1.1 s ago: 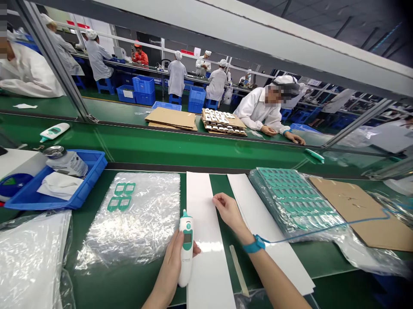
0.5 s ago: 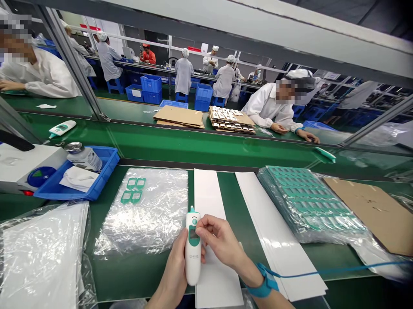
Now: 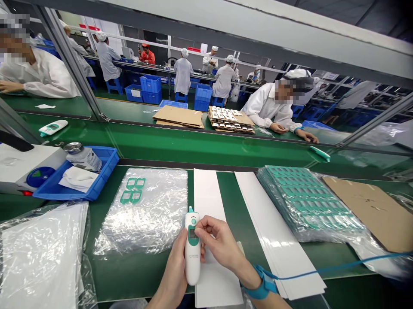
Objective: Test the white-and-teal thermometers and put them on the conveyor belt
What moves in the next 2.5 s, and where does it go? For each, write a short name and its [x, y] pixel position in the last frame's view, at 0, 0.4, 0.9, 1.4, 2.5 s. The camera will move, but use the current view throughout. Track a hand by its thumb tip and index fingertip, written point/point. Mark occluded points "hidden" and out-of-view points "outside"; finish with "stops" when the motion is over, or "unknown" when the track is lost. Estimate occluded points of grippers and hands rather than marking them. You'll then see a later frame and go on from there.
white-and-teal thermometer: [192, 246] [192, 246] [192, 247] [190, 250] [210, 145]
left hand: [189, 227]/[199, 239] [189, 228]/[199, 240] [191, 231]/[190, 229] [199, 232]/[200, 238] [188, 230]/[193, 223]
right hand: [194, 228]/[198, 235] [194, 228]/[198, 234] [193, 229]/[197, 236] [201, 224]/[199, 224] [211, 152]/[214, 149]

